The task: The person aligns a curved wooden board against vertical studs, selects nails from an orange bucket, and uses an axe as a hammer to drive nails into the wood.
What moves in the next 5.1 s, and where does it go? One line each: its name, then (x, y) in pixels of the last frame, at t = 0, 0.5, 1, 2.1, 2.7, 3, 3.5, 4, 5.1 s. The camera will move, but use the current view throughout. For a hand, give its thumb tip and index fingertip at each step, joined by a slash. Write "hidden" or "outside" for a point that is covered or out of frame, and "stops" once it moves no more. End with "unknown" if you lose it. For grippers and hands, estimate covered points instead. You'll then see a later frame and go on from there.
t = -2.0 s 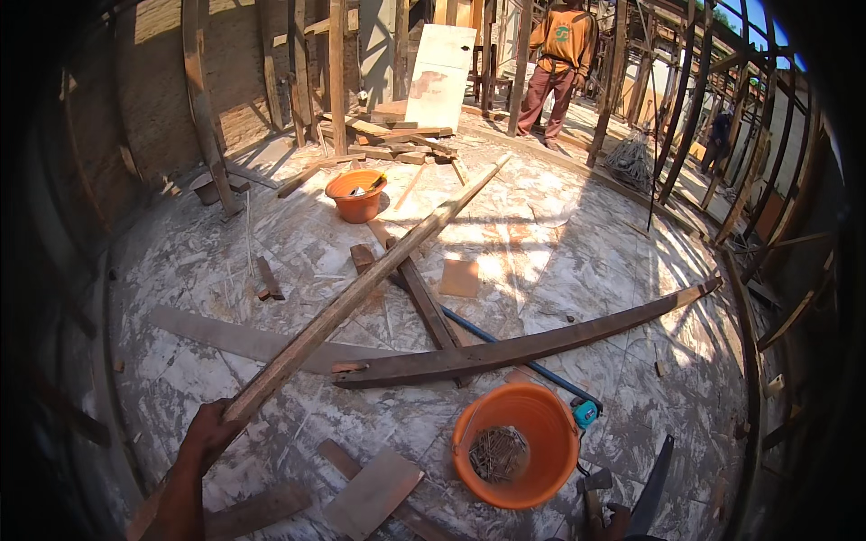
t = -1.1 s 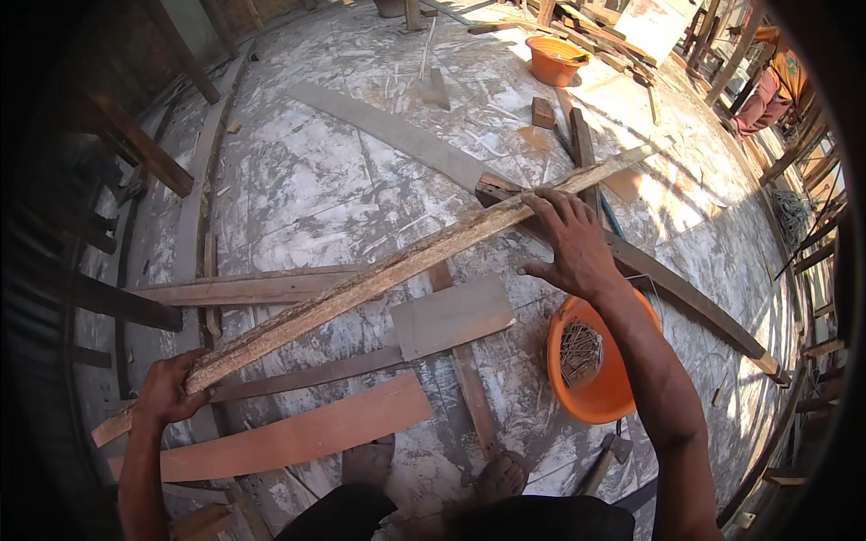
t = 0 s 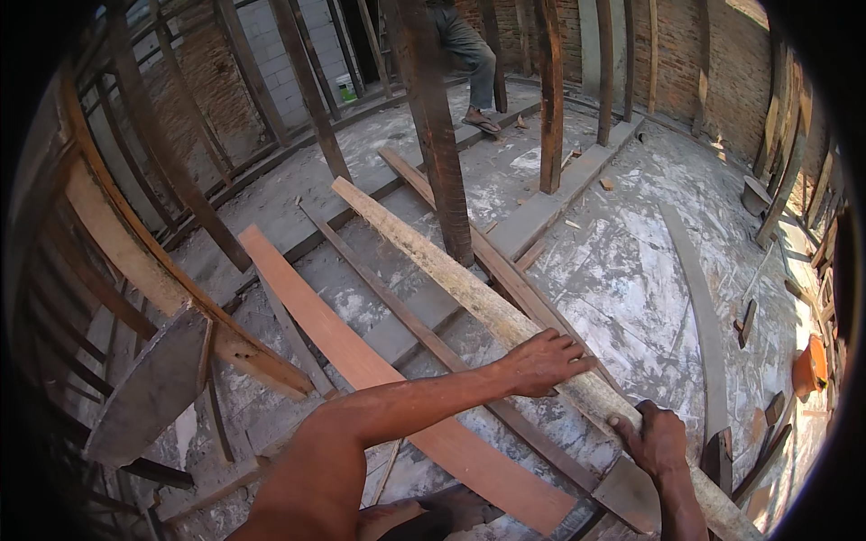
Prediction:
long pale wooden beam: (521, 331) (523, 468) (655, 501) (619, 412) (441, 310) (520, 349) (543, 381) (539, 398) (526, 399)
grey plywood panel with batten: (631, 494) (631, 494) (631, 494) (631, 494) (631, 494) (631, 494) (613, 496) (599, 519) (610, 501)
left hand: (547, 389)/(592, 357) (435, 412)/(481, 387) (408, 293)/(427, 260) (540, 402)/(579, 354) (491, 380)/(508, 338) (462, 335)/(477, 305) (517, 387)/(522, 348) (503, 400)/(517, 358) (522, 389)/(508, 377)
right hand: (606, 435)/(641, 413) outside/(626, 515) (586, 459)/(616, 424) (601, 437)/(643, 402) (676, 503)/(717, 476) (665, 494)/(713, 461) (660, 502)/(662, 507) (645, 533)/(631, 535) (653, 517)/(646, 525)

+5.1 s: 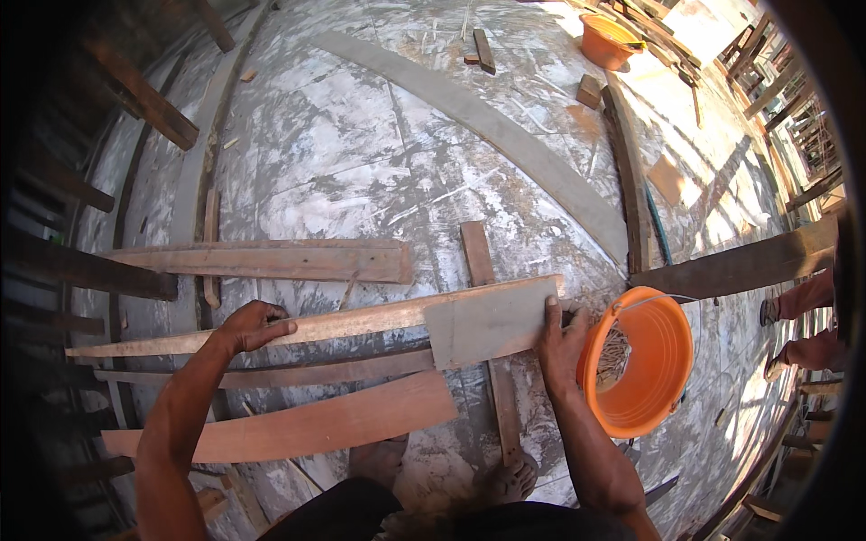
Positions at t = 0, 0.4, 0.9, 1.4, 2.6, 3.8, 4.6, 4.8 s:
long pale wooden beam: (311, 327) (307, 323) (292, 311) (312, 316) (348, 312) (320, 317) (386, 316) (379, 319)
grey plywood panel with batten: (490, 322) (492, 318) (484, 277) (483, 303) (441, 286) (416, 300) (403, 310) (396, 308)
left hand: (292, 330)/(281, 328) (297, 316)/(274, 333) (340, 369)/(327, 285) (335, 326)/(314, 293) (341, 329)/(323, 300) (319, 329)/(296, 320) (429, 353)/(441, 266) (419, 355)/(428, 266)
right hand: (551, 299)/(557, 306) (556, 290)/(574, 283) (545, 256)/(556, 259) (551, 284)/(560, 280) (509, 308)/(549, 279) (496, 318)/(533, 287) (497, 319)/(518, 301) (509, 317)/(519, 295)

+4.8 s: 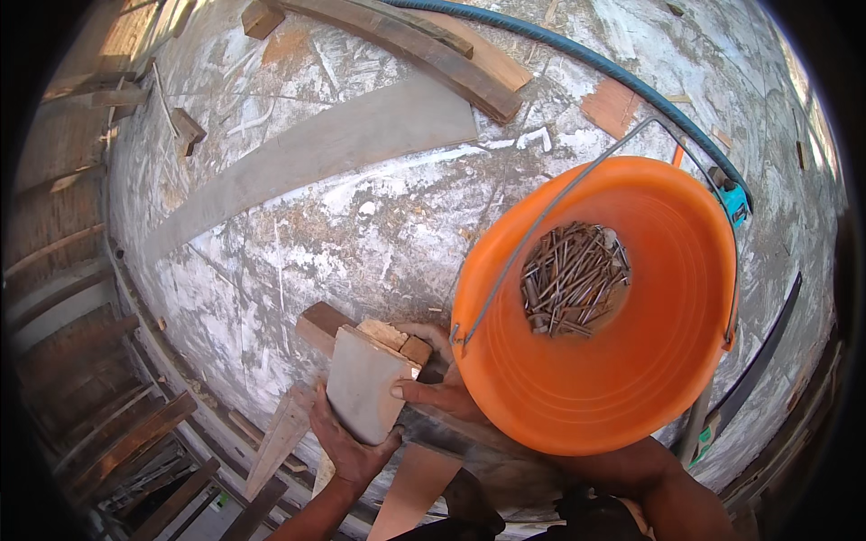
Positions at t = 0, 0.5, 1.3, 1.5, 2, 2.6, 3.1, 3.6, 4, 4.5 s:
long pale wooden beam: (326, 467) (384, 337) (330, 463) (325, 456) (345, 458) (314, 465) (322, 484) (319, 479) (337, 457) (322, 489)
grey plywood panel with batten: (368, 384) (369, 389) (386, 388) (391, 388) (428, 377) (434, 390) (468, 345) (447, 366) (436, 395) (411, 400)
left hand: (396, 432)/(320, 387) (387, 439)/(328, 387) (347, 373)/(380, 378) (349, 365)/(386, 365) (347, 363)/(393, 352) (338, 390)/(359, 371) (375, 373)/(336, 343) (358, 373)/(335, 358) (355, 382)/(365, 369) (359, 396)/(377, 395)
right hand: (394, 392)/(403, 328) (397, 393)/(405, 331) (418, 391)/(415, 327) (424, 382)/(425, 315) (456, 372)/(448, 303) (476, 387)/(461, 322) (504, 326)/(495, 290) (479, 332)/(466, 314) (469, 365)/(470, 340) (447, 368)/(455, 318)

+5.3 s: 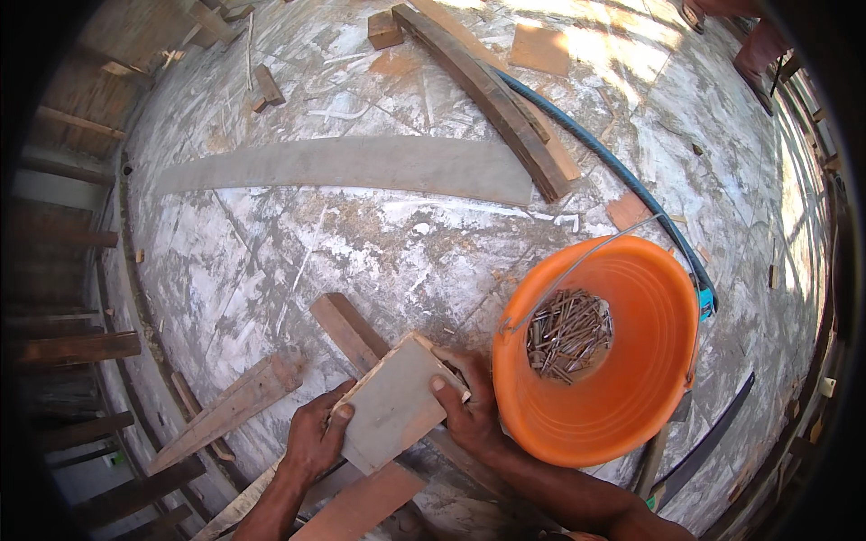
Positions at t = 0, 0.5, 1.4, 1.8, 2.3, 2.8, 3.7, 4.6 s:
long pale wooden beam: (257, 494) (287, 453) (297, 452) (287, 452) (282, 468) (290, 467) (296, 463) (274, 458)
grey plywood panel with batten: (398, 403) (411, 409) (418, 413) (407, 416) (416, 418) (420, 417) (425, 430) (409, 418)
left hand: (353, 407)/(349, 385) (405, 473)/(349, 395) (406, 480)/(359, 412) (398, 486)/(351, 412) (389, 488)/(336, 421) (391, 482)/(345, 423) (395, 492)/(360, 442) (356, 446)/(342, 430)
right hand: (437, 382)/(439, 353) (461, 372)/(464, 346) (459, 380)/(476, 351) (459, 383)/(471, 353) (472, 367)/(479, 341) (474, 367)/(481, 343) (479, 390)/(503, 356) (459, 384)/(483, 349)

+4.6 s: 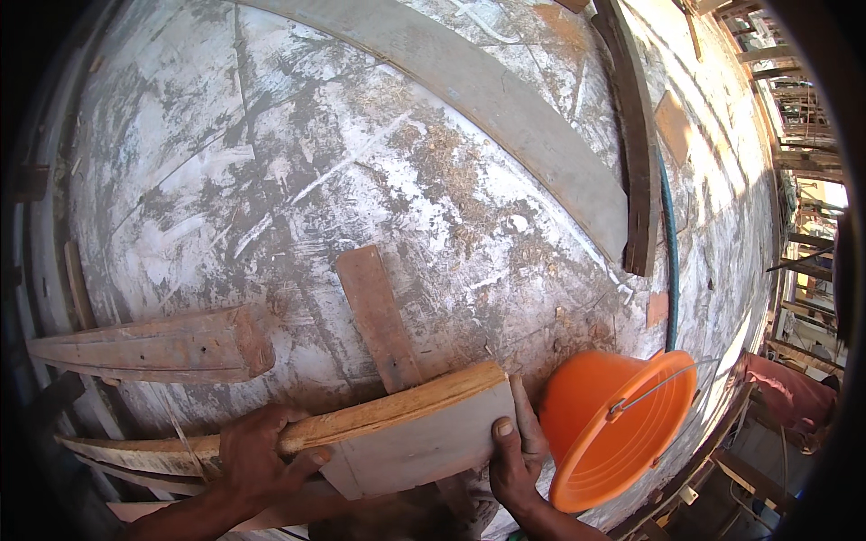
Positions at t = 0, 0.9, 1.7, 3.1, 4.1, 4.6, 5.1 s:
long pale wooden beam: (203, 454) (407, 356) (404, 362) (268, 455) (279, 472) outside outside
grey plywood panel with batten: (417, 441) (531, 449) (543, 450) (461, 458) (519, 476) stops
left hand: (327, 456)/(299, 423) (296, 457)/(286, 410) (294, 444)/(276, 419) (287, 432)/(269, 398) (307, 454)/(279, 389) unknown
right hand: (501, 424)/(512, 379) (474, 424)/(484, 378) (467, 421)/(490, 376) (589, 409)/(598, 373) (601, 383)/(602, 366) (596, 381)/(597, 364) (586, 378)/(587, 372)

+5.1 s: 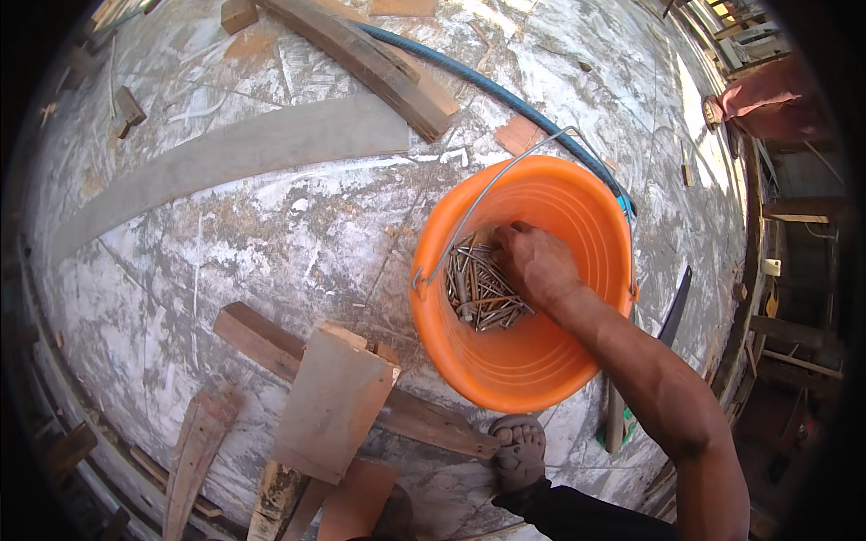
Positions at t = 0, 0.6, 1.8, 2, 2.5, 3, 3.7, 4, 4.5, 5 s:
cigarette: hidden (273, 386) (251, 350) (238, 347) (245, 356) (485, 536) hidden hidden hidden hidden
handful of nails: hidden hidden hidden hidden (488, 256) (523, 290) hidden hidden hidden hidden
left hand: outside/(396, 499) (262, 450)/(258, 356) (318, 399)/(271, 341) (310, 396)/(265, 343) (309, 406)/(263, 350) outside outside outside/(421, 472) (408, 487)/(381, 401) (388, 455)/(365, 385)
right hand: (501, 255)/(504, 248) (498, 264)/(486, 254) (468, 272)/(473, 272) (463, 276)/(467, 274) (475, 260)/(479, 250) (524, 265)/(511, 262) (509, 293)/(485, 275) (541, 301)/(525, 274) (539, 240)/(531, 216) (508, 294)/(507, 293)

